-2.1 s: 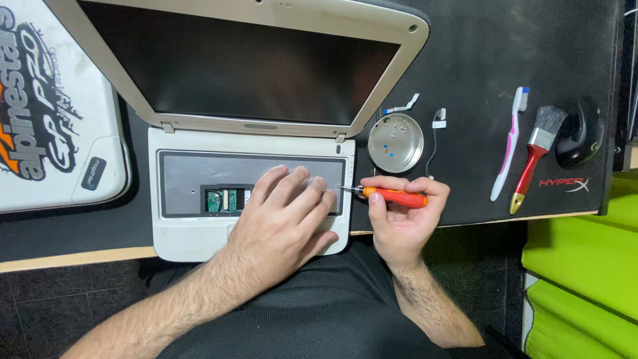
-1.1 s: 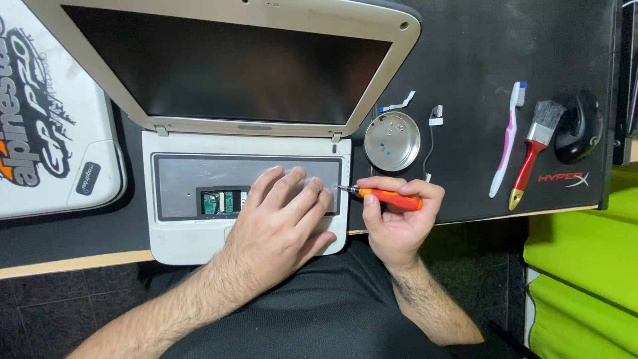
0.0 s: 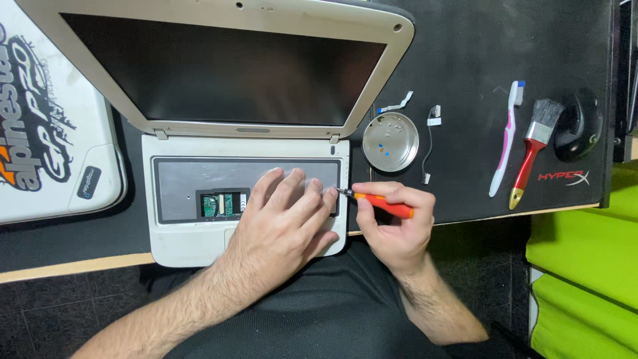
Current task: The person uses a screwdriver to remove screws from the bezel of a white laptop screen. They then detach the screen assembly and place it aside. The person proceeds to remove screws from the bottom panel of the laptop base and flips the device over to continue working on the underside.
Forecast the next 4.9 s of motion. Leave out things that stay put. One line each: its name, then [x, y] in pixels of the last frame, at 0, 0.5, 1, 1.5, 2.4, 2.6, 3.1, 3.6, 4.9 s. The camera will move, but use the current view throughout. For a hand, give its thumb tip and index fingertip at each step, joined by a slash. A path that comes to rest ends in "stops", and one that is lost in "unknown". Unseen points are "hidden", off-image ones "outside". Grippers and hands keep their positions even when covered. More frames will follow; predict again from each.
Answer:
orange-handled screwdriver: [381, 203] [351, 190] [349, 190] [348, 190] [346, 191] [342, 192] [336, 194] [339, 189] hidden
right hand: [361, 199]/[391, 200] [366, 198]/[364, 195] [355, 201]/[342, 194] [344, 198]/[384, 197] [365, 191]/[377, 199] [371, 189]/[372, 199] [340, 188]/[378, 189] [359, 195]/[372, 201] [354, 198]/[354, 195]

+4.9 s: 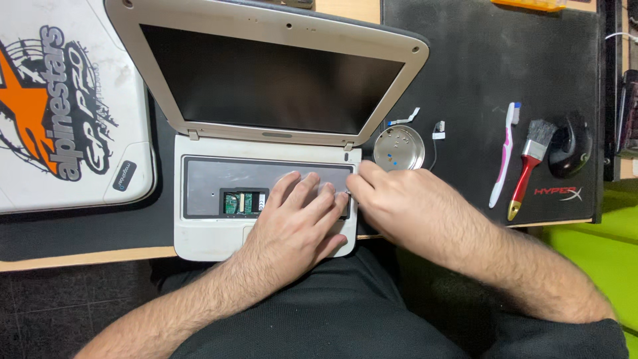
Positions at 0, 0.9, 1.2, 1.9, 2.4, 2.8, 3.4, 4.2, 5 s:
small gray and white laptop: [269, 147] [269, 147] [269, 147] [277, 148] [280, 200] [280, 197] [370, 185] [239, 225] [275, 204]
orange-handled screwdriver: hidden hidden hidden [478, 130] [435, 231] [409, 240] [489, 224] [372, 234] [402, 230]
left hand: [343, 238]/[341, 195] [344, 237]/[341, 195] [345, 236]/[338, 197] [119, 34]/outside [164, 271]/[167, 259] [208, 273]/[211, 244] [275, 278]/[278, 238] [159, 219]/[130, 168] [222, 204]/[196, 152]
right hand: [368, 201]/[368, 198] [371, 193]/[366, 187] [363, 194]/[364, 197] [437, 118]/[460, 131] [401, 229]/[426, 234] [382, 251]/[399, 247] [510, 246]/[470, 210] [338, 242]/[362, 236] [368, 230]/[388, 232]

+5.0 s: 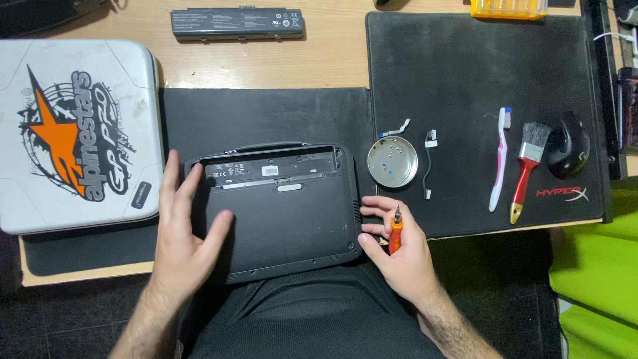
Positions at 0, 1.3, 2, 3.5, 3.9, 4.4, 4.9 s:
small gray and white laptop: [274, 212] [272, 168] [277, 165] [265, 176] stops
orange-handled screwdriver: [396, 232] [353, 192] [372, 227] [421, 220] [448, 184] [427, 179] [422, 178]
left hand: [224, 214]/[199, 167] [242, 239]/[211, 199] [270, 223]/[242, 176] [304, 261]/[300, 210] stops
right hand: [364, 234]/[382, 235] [327, 207]/[352, 197] [338, 233]/[364, 231] [415, 222]/[425, 210] [434, 184]/[453, 177] [417, 176]/[437, 171] [410, 173]/[430, 168]

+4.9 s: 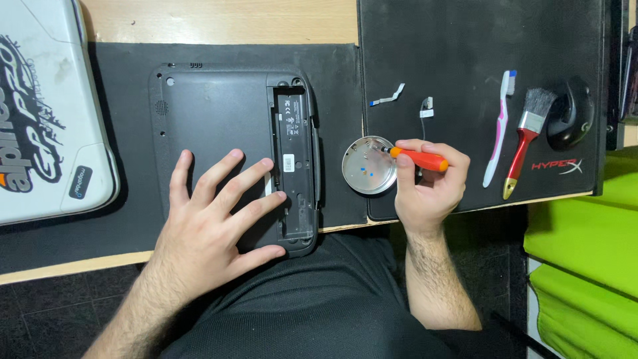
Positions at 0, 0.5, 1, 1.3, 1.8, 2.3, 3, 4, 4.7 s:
orange-handled screwdriver: [417, 159] [430, 157] [433, 178] [366, 206] [349, 204] [350, 206] [347, 206] [357, 207] [342, 217]
left hand: [287, 250]/[279, 196] [285, 249]/[279, 196] [287, 246]/[278, 195] [289, 206]/[281, 199] [282, 197]/[291, 197] [287, 199]/[288, 199] [286, 198]/[287, 199] [299, 222]/[278, 219] [308, 248]/[280, 221]
right hand: [403, 152]/[427, 148] [418, 151]/[441, 146] [429, 175]/[442, 167] [364, 204]/[381, 197] [343, 197]/[362, 189] [343, 203]/[363, 191] [336, 203]/[360, 194] [341, 206]/[364, 199] [323, 223]/[329, 206]

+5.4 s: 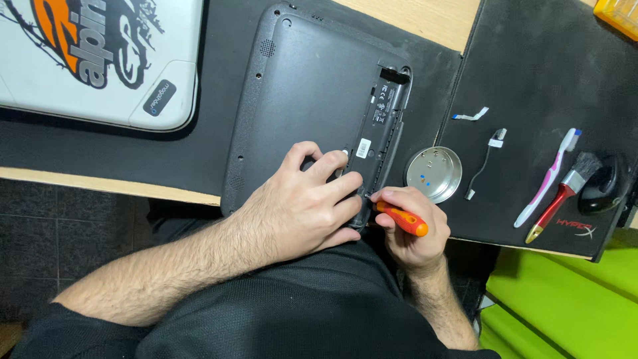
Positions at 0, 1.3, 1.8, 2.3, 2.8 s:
orange-handled screwdriver: [400, 216] [389, 196] [395, 196] [381, 195] hidden
right hand: [380, 218]/[386, 195] [372, 201]/[372, 175] [376, 202]/[377, 177] [380, 202]/[387, 187] [371, 201]/[404, 221]

